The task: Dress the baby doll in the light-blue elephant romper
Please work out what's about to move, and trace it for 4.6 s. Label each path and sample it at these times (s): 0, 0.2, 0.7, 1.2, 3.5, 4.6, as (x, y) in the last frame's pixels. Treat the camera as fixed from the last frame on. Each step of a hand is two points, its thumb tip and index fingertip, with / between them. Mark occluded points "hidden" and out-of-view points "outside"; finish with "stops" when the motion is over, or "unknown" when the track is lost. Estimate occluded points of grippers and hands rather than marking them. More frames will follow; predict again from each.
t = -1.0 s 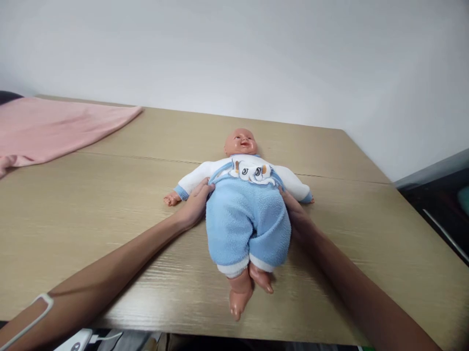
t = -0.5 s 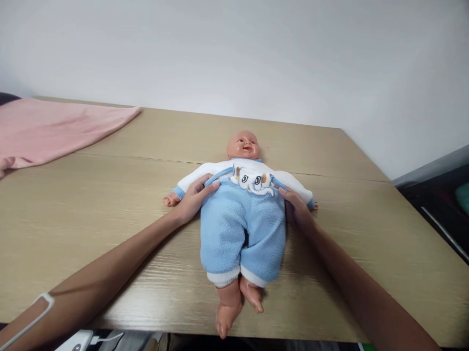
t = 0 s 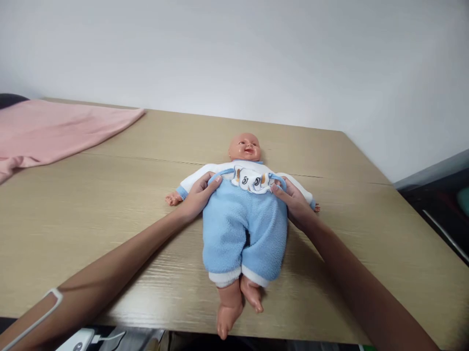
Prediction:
left hand: (224, 176)/(222, 183) (223, 184)/(219, 191) (221, 182)/(219, 188) (218, 199)/(220, 200) (212, 177)/(218, 178) (211, 173)/(207, 178)
right hand: (270, 184)/(271, 184) (269, 194)/(262, 194) (282, 187)/(272, 186) (273, 194)/(270, 195) (281, 186)/(278, 188) (287, 188)/(289, 187)

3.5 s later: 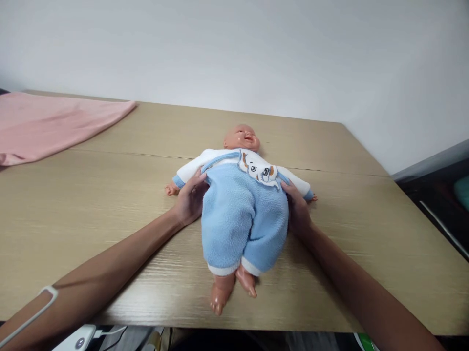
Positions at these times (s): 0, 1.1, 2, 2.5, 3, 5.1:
light-blue elephant romper: (245, 210) (241, 218) (243, 219) (245, 224) (242, 220) (250, 223)
left hand: (208, 172)/(215, 173) (207, 167)/(203, 173) (201, 168)/(202, 169) (212, 195)/(212, 190) (192, 161)/(193, 167) unknown
right hand: (280, 180)/(276, 182) (286, 181)/(288, 180) (195, 172)/(193, 172) (219, 158)/(206, 149) (212, 156)/(209, 157) (232, 156)/(241, 163)

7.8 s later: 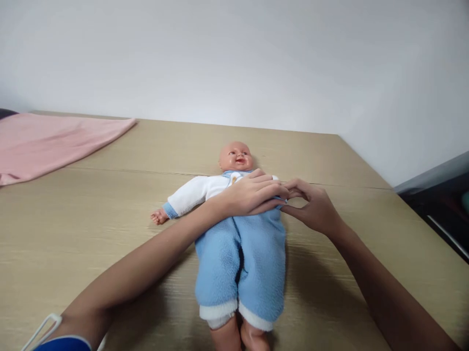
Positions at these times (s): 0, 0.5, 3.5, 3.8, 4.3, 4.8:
left hand: (285, 203)/(283, 198) (285, 185)/(281, 180) (257, 176)/(259, 177) (249, 176)/(252, 177) (261, 192)/(259, 186) (251, 214)/(254, 202)
right hand: (274, 205)/(280, 194) (284, 189)/(274, 191) unknown

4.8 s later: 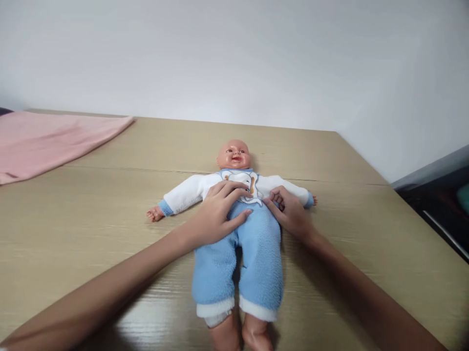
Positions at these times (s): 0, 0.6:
right hand: (264, 197)/(272, 200) (291, 203)/(295, 182)

